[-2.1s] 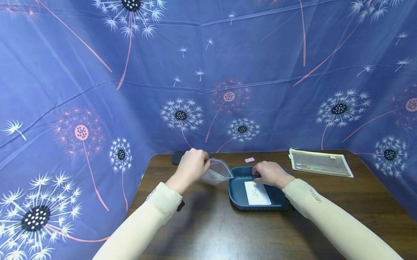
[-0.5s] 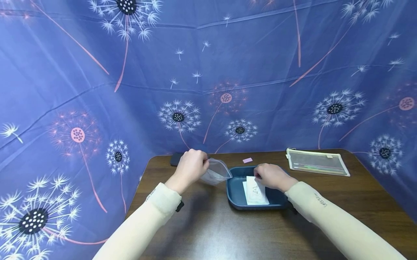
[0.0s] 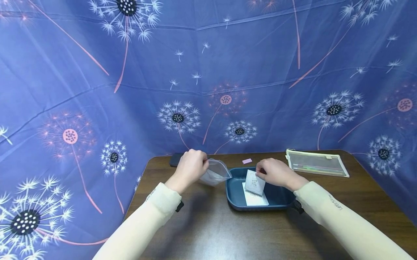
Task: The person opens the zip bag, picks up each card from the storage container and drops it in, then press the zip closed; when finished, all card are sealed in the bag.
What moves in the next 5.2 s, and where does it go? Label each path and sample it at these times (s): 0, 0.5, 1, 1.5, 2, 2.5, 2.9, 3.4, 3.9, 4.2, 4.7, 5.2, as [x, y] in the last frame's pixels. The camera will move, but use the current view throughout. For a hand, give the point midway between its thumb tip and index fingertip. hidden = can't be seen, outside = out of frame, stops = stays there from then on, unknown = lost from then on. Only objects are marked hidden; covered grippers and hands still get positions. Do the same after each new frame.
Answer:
white card with handwriting: [255, 183] [249, 165] [237, 156] [224, 163] [218, 170] [216, 172] [216, 174] hidden hidden hidden hidden hidden
right hand: [262, 176] [260, 162] [250, 154] [238, 160] [230, 171] [225, 174] [225, 175] [225, 176] [225, 175] [223, 174] [230, 162] [246, 168]

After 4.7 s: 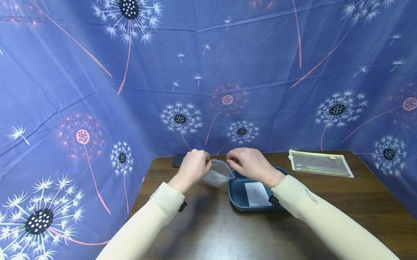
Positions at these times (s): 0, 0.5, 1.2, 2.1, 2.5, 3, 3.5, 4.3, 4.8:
white card with handwriting: [257, 194] [257, 194] [257, 194] [257, 194] [256, 193] [257, 191] [253, 184] [226, 164] [217, 176]
right hand: [232, 163] [248, 169] [258, 189] [259, 191] [260, 187] [263, 180] [263, 174] [247, 156] [236, 168]

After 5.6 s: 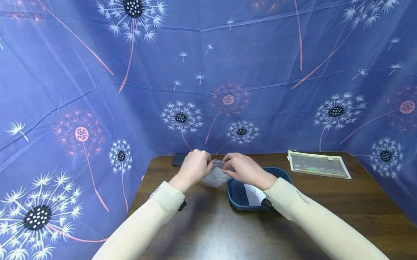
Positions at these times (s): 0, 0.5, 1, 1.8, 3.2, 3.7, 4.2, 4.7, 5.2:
right hand: [227, 174] [225, 175] [225, 175] [234, 158] [257, 192] stops

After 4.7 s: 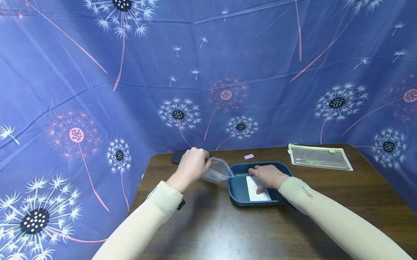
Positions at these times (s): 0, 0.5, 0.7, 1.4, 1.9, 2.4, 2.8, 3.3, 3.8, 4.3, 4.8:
white card with handwriting: [258, 189] [258, 189] [258, 189] [258, 187] [253, 180] [250, 169] [245, 156] [224, 156] [216, 170] [214, 171] [213, 172]
right hand: [257, 186] [255, 187] [255, 187] [263, 180] [265, 175] [266, 167] [264, 155] [246, 156] [234, 169] [229, 172] [225, 172]

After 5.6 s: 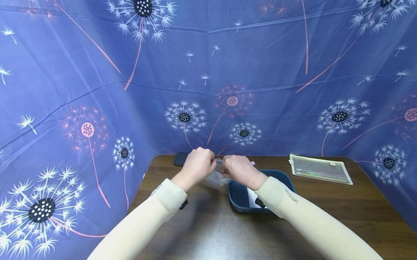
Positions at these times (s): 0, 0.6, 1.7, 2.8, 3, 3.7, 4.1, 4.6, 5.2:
white card with handwriting: [255, 199] [255, 199] [255, 199] [255, 199] [258, 194] [259, 192] [256, 188] [252, 170] [233, 160]
right hand: [226, 176] [229, 167] [259, 188] [261, 193] [261, 192] [264, 186] [263, 183] [262, 167] [246, 159]

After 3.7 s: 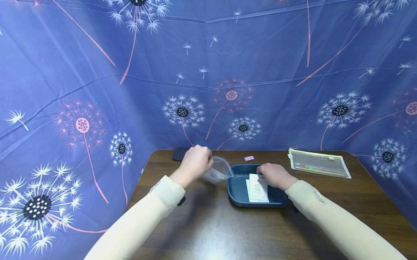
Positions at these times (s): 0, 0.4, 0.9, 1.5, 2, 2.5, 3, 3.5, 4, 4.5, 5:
white card with handwriting: [259, 188] [255, 184] [252, 166] [233, 158] [225, 163] [219, 168] [218, 170] hidden hidden hidden hidden
right hand: [263, 181] [262, 178] [261, 162] [246, 155] [236, 159] [228, 171] [224, 171] [224, 173] [225, 172] [226, 166] [245, 155]

